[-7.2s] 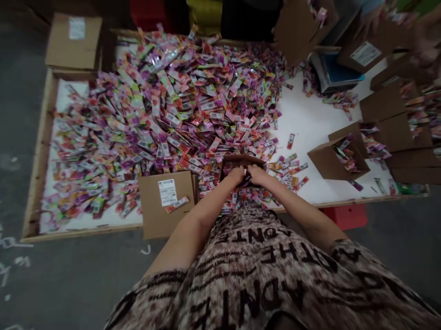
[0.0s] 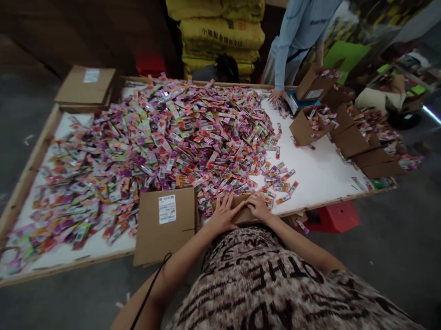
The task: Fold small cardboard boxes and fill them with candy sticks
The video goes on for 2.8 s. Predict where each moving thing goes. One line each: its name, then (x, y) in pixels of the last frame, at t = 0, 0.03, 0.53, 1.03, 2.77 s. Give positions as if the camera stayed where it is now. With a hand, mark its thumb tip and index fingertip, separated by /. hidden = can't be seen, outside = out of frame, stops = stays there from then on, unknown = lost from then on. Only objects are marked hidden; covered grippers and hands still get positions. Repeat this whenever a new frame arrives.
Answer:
small labeled cardboard box: (239, 210) (241, 207) (221, 209) (222, 179) (235, 187)
left hand: (240, 222)/(244, 201) (239, 222)/(244, 200) (215, 228)/(205, 229) (224, 199)/(218, 203) unknown

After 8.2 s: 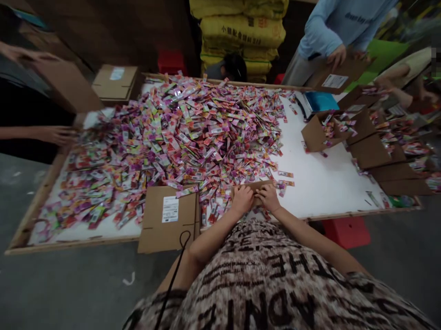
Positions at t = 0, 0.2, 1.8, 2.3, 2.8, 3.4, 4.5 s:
small labeled cardboard box: (254, 194) (254, 193) (221, 198) (227, 188) (228, 184) (238, 178) (245, 180)
left hand: (251, 194)/(251, 195) (260, 203)/(261, 188) (218, 203)/(214, 203) (222, 196)/(218, 196) (227, 185)/(220, 177) (235, 179)/(237, 174) (221, 173)/(227, 177)

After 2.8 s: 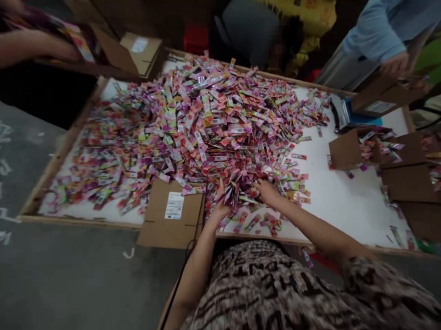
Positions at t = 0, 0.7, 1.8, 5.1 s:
small labeled cardboard box: (240, 195) (251, 190) (258, 193) (326, 148)
left hand: (239, 197)/(232, 184) (248, 191)/(251, 185) (233, 179)/(238, 184) (233, 202)/(225, 185)
right hand: (256, 194)/(251, 184) (262, 194)/(256, 188) (275, 200)/(276, 197) unknown

